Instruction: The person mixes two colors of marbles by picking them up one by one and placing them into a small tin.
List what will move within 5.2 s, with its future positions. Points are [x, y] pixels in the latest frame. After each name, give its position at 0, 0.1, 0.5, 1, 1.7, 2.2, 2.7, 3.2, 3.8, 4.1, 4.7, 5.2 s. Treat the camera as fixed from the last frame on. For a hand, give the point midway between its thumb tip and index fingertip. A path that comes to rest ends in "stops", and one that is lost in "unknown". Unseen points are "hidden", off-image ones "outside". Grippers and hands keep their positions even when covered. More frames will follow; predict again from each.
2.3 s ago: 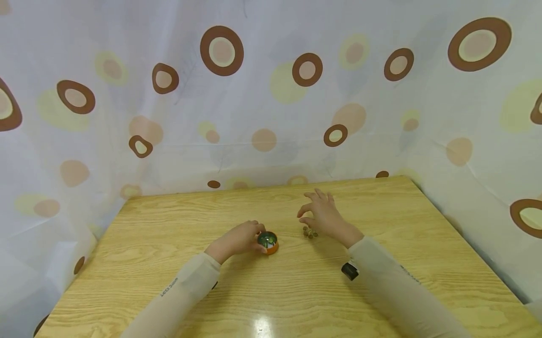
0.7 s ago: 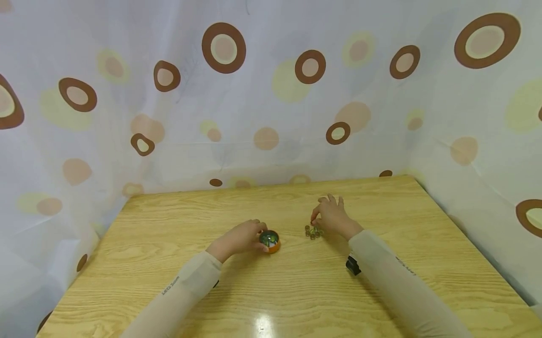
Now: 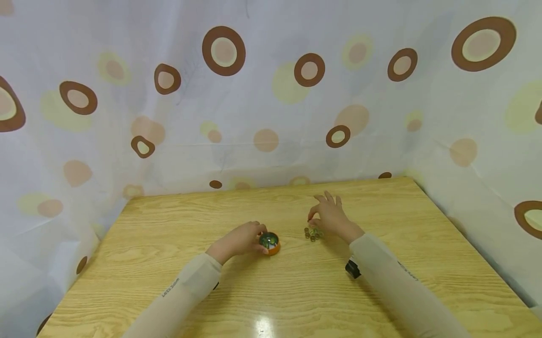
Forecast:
glass marble: [309, 223] [308, 221] [298, 222] [282, 227] [272, 237] [273, 238] hidden hidden hidden hidden hidden hidden
right hand: [314, 221] [313, 221] [304, 221] [289, 226] [280, 235] [280, 234] [289, 226] [300, 220] [316, 222] [321, 226] [324, 227] [325, 229]

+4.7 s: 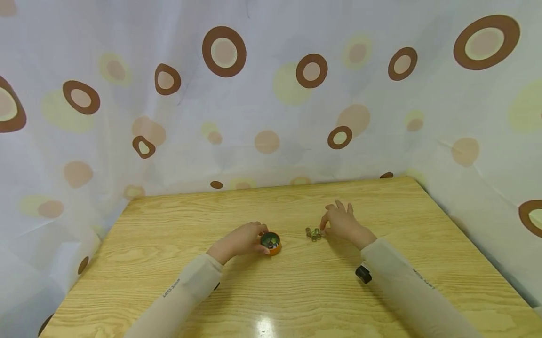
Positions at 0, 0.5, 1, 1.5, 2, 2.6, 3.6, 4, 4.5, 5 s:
glass marble: [323, 232] [322, 234] [317, 228] [300, 227] [284, 233] [275, 240] hidden hidden hidden hidden
right hand: [325, 230] [326, 233] [321, 227] [305, 225] [290, 232] [280, 237] [288, 230] [299, 225] [314, 224] [321, 229]

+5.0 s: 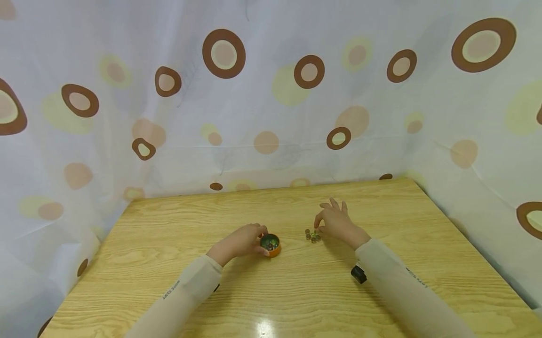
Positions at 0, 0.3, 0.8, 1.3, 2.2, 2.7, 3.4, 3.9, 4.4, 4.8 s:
glass marble: [316, 231] [316, 231] [315, 231] [314, 229] [294, 224] [279, 233] [274, 237] hidden hidden hidden
right hand: [321, 228] [321, 229] [320, 230] [319, 228] [300, 223] [286, 232] [281, 234] [291, 226] [303, 223] [314, 225]

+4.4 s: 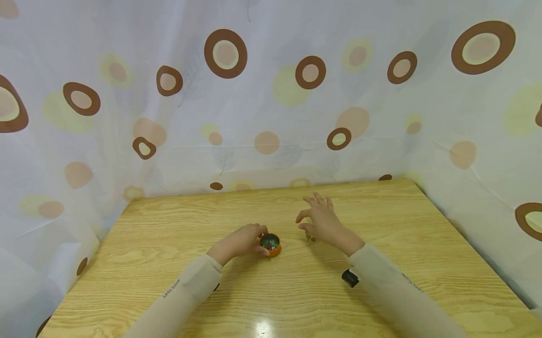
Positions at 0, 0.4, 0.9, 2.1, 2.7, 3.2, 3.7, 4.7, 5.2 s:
glass marble: [318, 237] [318, 237] [319, 235] [319, 235] [303, 228] [287, 230] [277, 237] [274, 239] hidden
right hand: [304, 223] [314, 225] [321, 234] [323, 233] [308, 228] [292, 230] [283, 236] [281, 237] [293, 229]

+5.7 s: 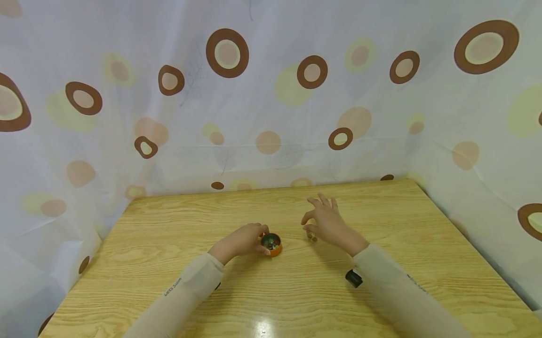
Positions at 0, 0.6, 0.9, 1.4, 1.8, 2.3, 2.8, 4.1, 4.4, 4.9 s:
amber glass marble: [315, 239] [315, 239] [315, 239] [314, 240] [315, 240] [315, 237] [306, 232] [278, 236] [276, 238] hidden
right hand: [309, 225] [319, 234] [320, 236] [319, 238] [319, 240] [319, 236] [311, 231] [284, 234] [281, 236] [285, 230]

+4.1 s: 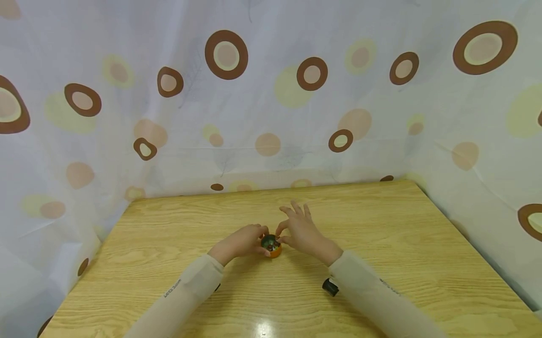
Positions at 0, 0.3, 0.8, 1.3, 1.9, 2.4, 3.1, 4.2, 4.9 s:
glass marble: hidden hidden hidden hidden [315, 234] [315, 233] [314, 231] [287, 229] [276, 240]
right hand: [284, 237] [281, 239] [284, 232] [301, 223] [317, 228] [319, 232] [319, 229] [293, 228] [282, 236]

